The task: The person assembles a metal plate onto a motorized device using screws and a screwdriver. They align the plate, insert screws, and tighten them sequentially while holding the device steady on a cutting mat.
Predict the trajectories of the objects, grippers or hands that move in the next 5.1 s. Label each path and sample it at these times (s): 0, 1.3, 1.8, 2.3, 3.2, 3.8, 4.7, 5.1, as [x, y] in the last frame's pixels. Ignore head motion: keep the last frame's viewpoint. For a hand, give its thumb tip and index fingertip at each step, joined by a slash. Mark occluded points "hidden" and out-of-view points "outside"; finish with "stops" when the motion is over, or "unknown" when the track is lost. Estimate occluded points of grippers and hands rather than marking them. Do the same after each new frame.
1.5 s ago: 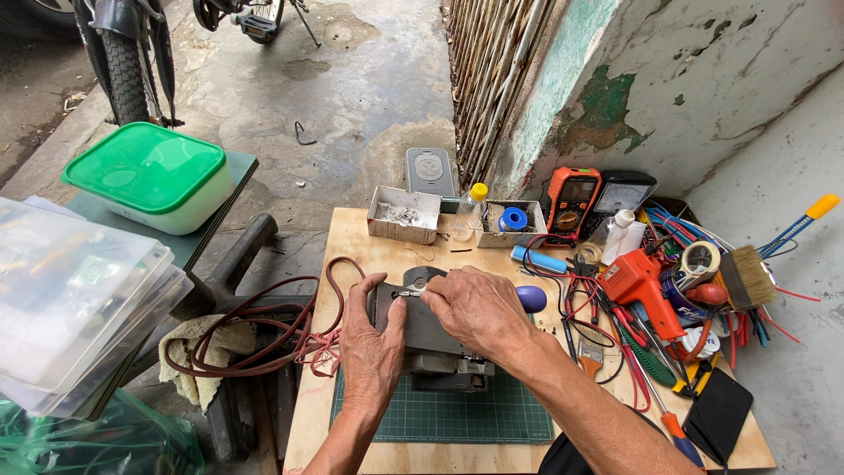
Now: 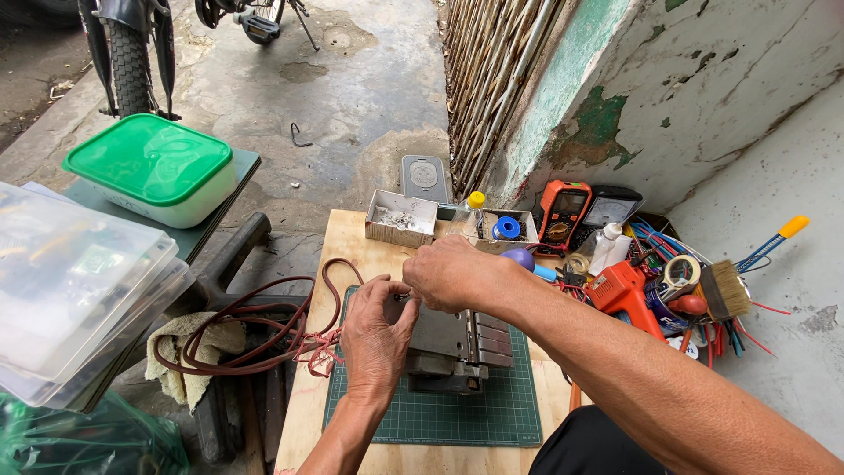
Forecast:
purple-handled screwdriver: [509, 261] [514, 254] [517, 249] [524, 244] [534, 249] [558, 243] [590, 239] [565, 328]
grey electric planer with metal base plate: [435, 335] [456, 329] [455, 327] [453, 326] [454, 327] [453, 328] [462, 334] [460, 332]
left hand: [416, 300]/[407, 294] [424, 289]/[415, 288] [417, 290]/[413, 288] [414, 287]/[412, 284] [416, 290]/[410, 291] [412, 295]/[413, 284] [418, 304]/[409, 266] [412, 296]/[407, 264]
right hand: [427, 286]/[429, 289] [469, 229]/[468, 220] [461, 236]/[468, 216] [472, 246]/[477, 225] [473, 237]/[475, 228] [484, 260]/[481, 230] [466, 247]/[457, 265] [527, 353]/[524, 349]

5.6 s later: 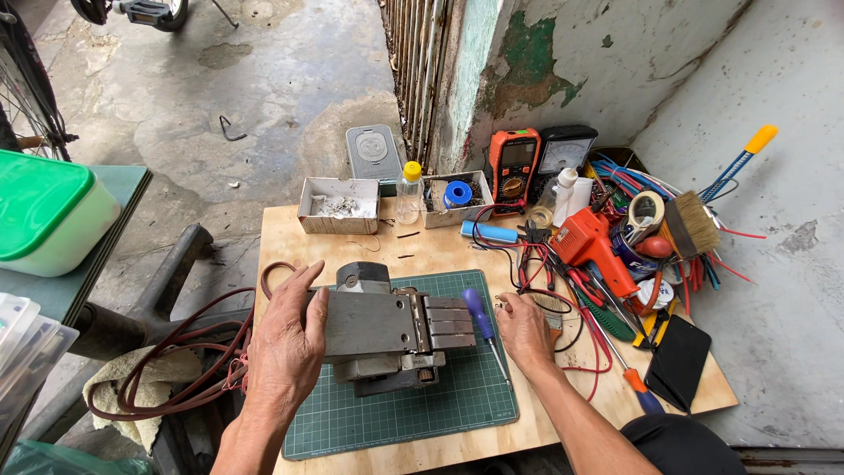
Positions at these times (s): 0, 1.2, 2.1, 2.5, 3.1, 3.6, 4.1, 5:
small metal screw: [498, 303] [380, 292] [371, 291] [369, 287] [367, 290] [364, 286] [359, 276] [404, 286]
left hand: [321, 297]/[319, 263] [376, 308]/[377, 286] [363, 300]/[361, 298] [357, 291]/[357, 290] [359, 289]/[358, 291] [356, 287]/[362, 295] [354, 278]/[370, 278] [354, 317]/[369, 277]
right hand: [496, 312]/[499, 300] [381, 289]/[379, 299] [374, 292]/[368, 298] [377, 286]/[381, 280] [372, 290]/[374, 289] [367, 288]/[374, 288] [364, 278]/[359, 272] [407, 279]/[408, 282]

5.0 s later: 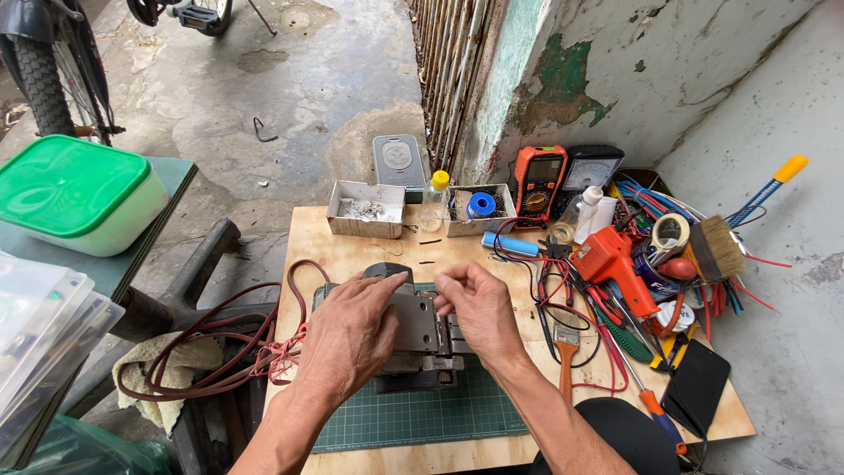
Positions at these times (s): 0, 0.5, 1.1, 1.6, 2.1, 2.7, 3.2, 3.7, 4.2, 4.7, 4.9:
small metal screw: [434, 286] [423, 298] stops
left hand: [388, 311]/[405, 274] [408, 355]/[405, 284] stops
right hand: [438, 280]/[438, 283] [422, 296]/[422, 304] [420, 301]/[425, 313] [419, 295]/[424, 309] [426, 305]/[426, 308] [426, 302]/[424, 303] [424, 301]/[429, 309] [424, 301]/[427, 305] [423, 300]/[427, 308] [419, 295]/[432, 309] [427, 299]/[425, 302]

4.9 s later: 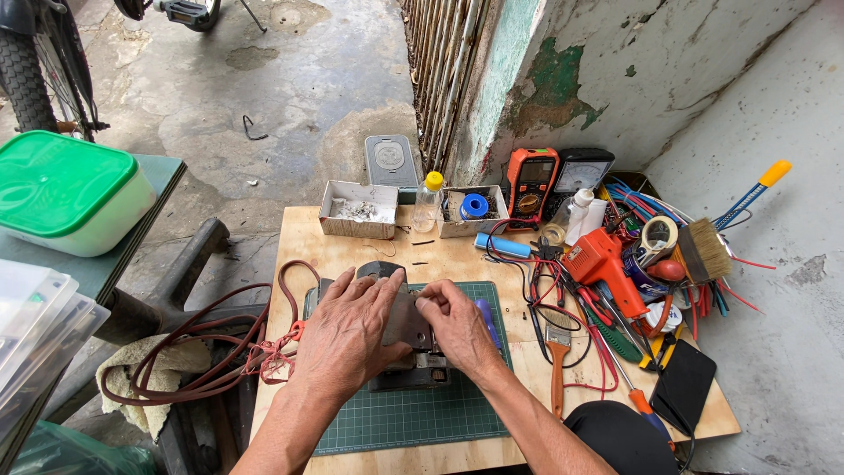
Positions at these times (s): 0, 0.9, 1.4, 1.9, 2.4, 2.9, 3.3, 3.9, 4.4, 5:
purple-handled screwdriver: [489, 327] [509, 333] [539, 304] [541, 254] [530, 260] [527, 267] [531, 271] [513, 273] [509, 276] [506, 276]
grey electric planer with metal base plate: [397, 330] [407, 317] [408, 308] [409, 314] [409, 318] [408, 320] [407, 329] stops
left hand: [403, 354]/[401, 273] [426, 305]/[416, 291] [429, 330]/[411, 263] [429, 334]/[419, 276] [428, 340]/[420, 294] [428, 340]/[419, 295] [437, 317]/[429, 291] [438, 302]/[433, 305] [438, 304]/[435, 303] [437, 299]/[432, 295]
right hand: [422, 301]/[420, 304] [495, 311]/[500, 317] [515, 310]/[536, 258] [514, 247]/[523, 231] [504, 253]/[511, 235] [499, 261]/[503, 245] [494, 258]/[495, 228] [498, 263]/[493, 235] [498, 265]/[495, 251] [489, 243]/[491, 258]

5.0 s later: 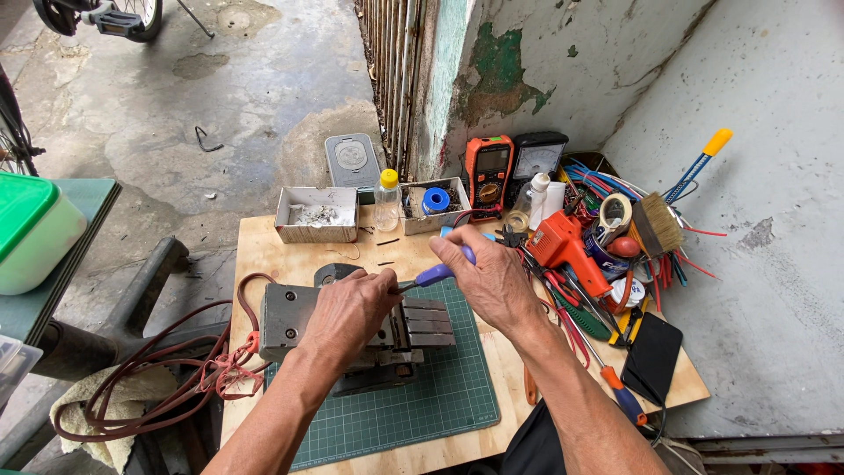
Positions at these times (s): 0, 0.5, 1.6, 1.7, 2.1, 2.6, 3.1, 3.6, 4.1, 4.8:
purple-handled screwdriver: [433, 274] [439, 269] [443, 259] [443, 260] [458, 285] [429, 285] [403, 312] [394, 403] [485, 362] [482, 340]
grey electric planer with metal base plate: [363, 330] [364, 329] [358, 294] [357, 298] [359, 317] [355, 325] stops
left hand: [395, 299]/[390, 296] [398, 295]/[390, 300] [380, 350]/[354, 280] [395, 344]/[352, 298] [340, 316]/[303, 256] [325, 328]/[263, 277] [319, 334]/[260, 289] stops
right hand: [436, 238]/[442, 252] [431, 247]/[442, 230] [426, 267]/[428, 276] [428, 265]/[431, 271] [444, 287]/[441, 285] [437, 265]/[437, 249] [422, 246]/[448, 262] [444, 302]/[452, 283] [474, 340]/[479, 344] [498, 310]/[490, 304]

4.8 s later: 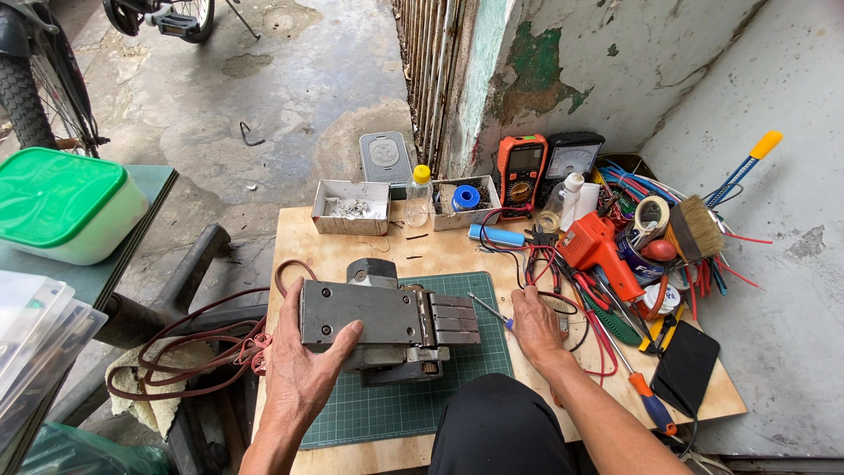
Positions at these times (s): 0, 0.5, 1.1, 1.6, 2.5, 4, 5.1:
small metal screw: hidden [507, 296] [448, 283] [359, 308] [362, 304] [415, 325] [407, 326]
left hand: [354, 327]/[297, 281] [355, 323]/[299, 277] [356, 328]/[281, 275] [352, 324]/[358, 307] [351, 319]/[352, 306] [320, 311]/[302, 270] [322, 309]/[297, 272]
right hand: [524, 314]/[516, 308] [505, 300]/[506, 302] [451, 281]/[455, 294] [361, 306]/[364, 317] [365, 296]/[369, 292] [417, 325]/[414, 309] [412, 326]/[409, 322]

